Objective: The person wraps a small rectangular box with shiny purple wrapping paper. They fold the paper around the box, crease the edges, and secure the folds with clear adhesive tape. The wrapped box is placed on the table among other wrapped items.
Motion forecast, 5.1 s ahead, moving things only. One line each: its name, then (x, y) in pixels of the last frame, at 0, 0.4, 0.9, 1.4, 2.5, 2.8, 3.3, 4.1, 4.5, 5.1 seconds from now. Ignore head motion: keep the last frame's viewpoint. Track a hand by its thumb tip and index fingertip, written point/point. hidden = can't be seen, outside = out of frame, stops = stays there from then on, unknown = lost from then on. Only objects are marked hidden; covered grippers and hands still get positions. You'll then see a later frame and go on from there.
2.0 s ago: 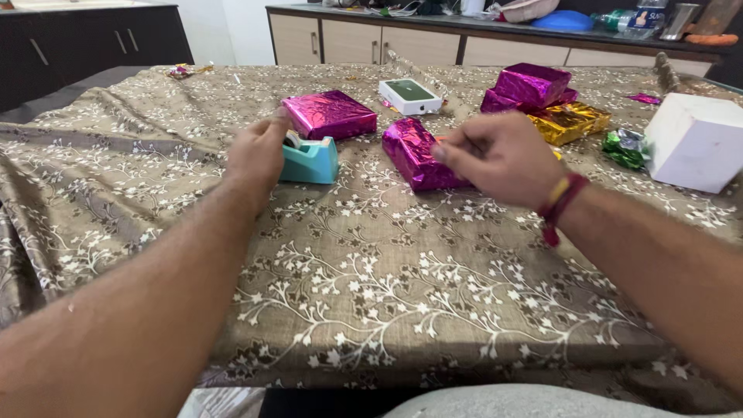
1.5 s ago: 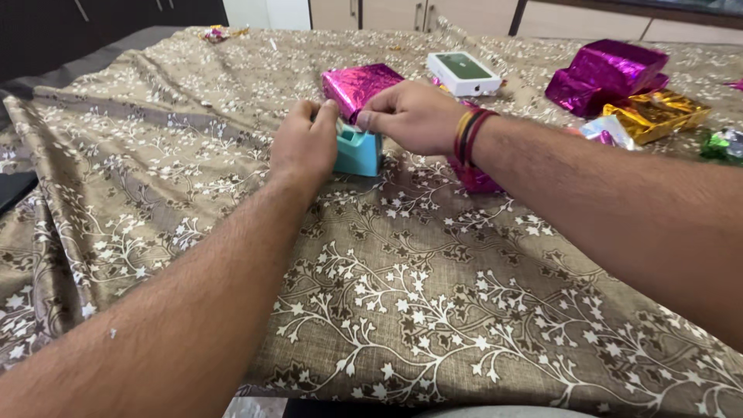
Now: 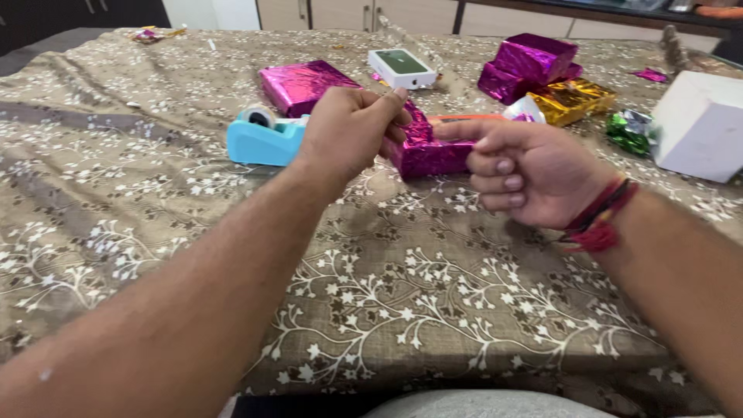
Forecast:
shiny purple wrapping paper: (430, 151) (430, 151) (430, 151) (414, 140) (437, 127) (436, 131) (437, 129) (442, 101) stops
strip of clear tape: (425, 130) (416, 156) (421, 172) (414, 166) (432, 150) hidden hidden hidden hidden hidden
left hand: (402, 93)/(404, 123) (422, 133)/(409, 159) (411, 156)/(406, 163) (403, 154)/(395, 159) (424, 147)/(425, 127) (404, 147)/(429, 127) (417, 153)/(428, 126) (261, 88)/(273, 84) (260, 95)/(280, 106) (284, 102)/(284, 105)
right hand: (475, 138)/(439, 134) (463, 170)/(427, 156) (436, 176)/(438, 181) (429, 168)/(435, 167) (447, 156)/(476, 165) (461, 161)/(486, 161) (460, 157)/(481, 160) (394, 87)/(382, 87) (293, 112)/(293, 124) (325, 101)/(330, 103)

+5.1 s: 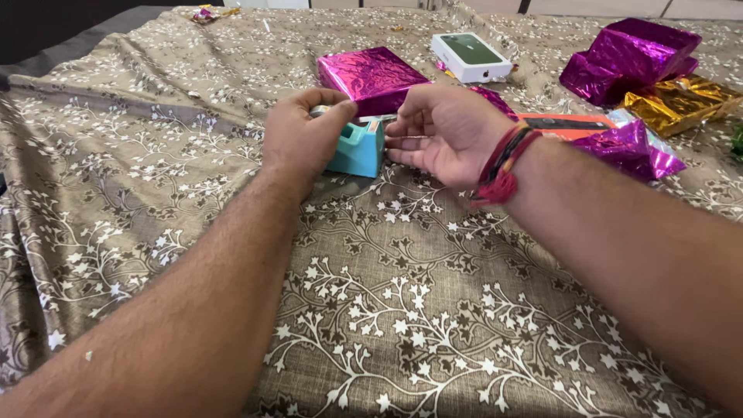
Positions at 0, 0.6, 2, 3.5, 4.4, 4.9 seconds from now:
small orange box: (562, 127) (562, 127) (561, 123) (553, 136) (542, 163) (542, 156)
shiny purple wrapping paper: (609, 149) (609, 149) (624, 149) (568, 173) (528, 171) (531, 166)
strip of clear tape: (381, 118) (395, 139) (550, 133) hidden hidden hidden
left hand: (350, 108)/(347, 109) (373, 114)/(348, 101) (537, 144)/(542, 110) (492, 116)/(482, 95) (494, 217)/(474, 155) (490, 193)/(472, 190)
right hand: (398, 110)/(403, 112) (398, 138)/(400, 142) (566, 140)/(594, 139) (596, 130)/(587, 140) (542, 209)/(527, 147) (510, 195)/(535, 159)

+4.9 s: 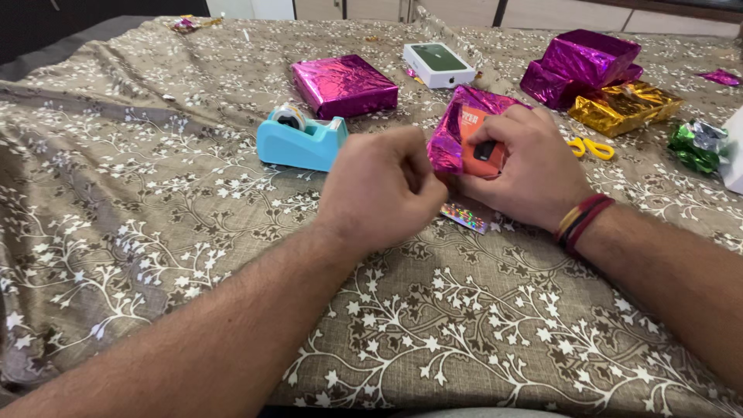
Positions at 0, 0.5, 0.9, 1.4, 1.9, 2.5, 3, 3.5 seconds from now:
shiny purple wrapping paper: (448, 146) (451, 145) (428, 148) stops
strip of clear tape: hidden hidden hidden hidden (321, 111) (362, 127) (380, 90) (464, 102)
left hand: (429, 178)/(415, 176) (425, 145)/(411, 146) (303, 76)/(301, 82) (296, 94)/(303, 118) (303, 96)/(306, 120) (341, 116)/(309, 120) (334, 110)/(308, 110) (447, 93)/(442, 92)
right hand: (456, 183)/(478, 150) (463, 181)/(483, 147) (436, 68)/(431, 75) (328, 106)/(333, 119) (327, 103)/(332, 104) (369, 135)/(381, 140) (395, 80)/(395, 83) (493, 106)/(484, 112)

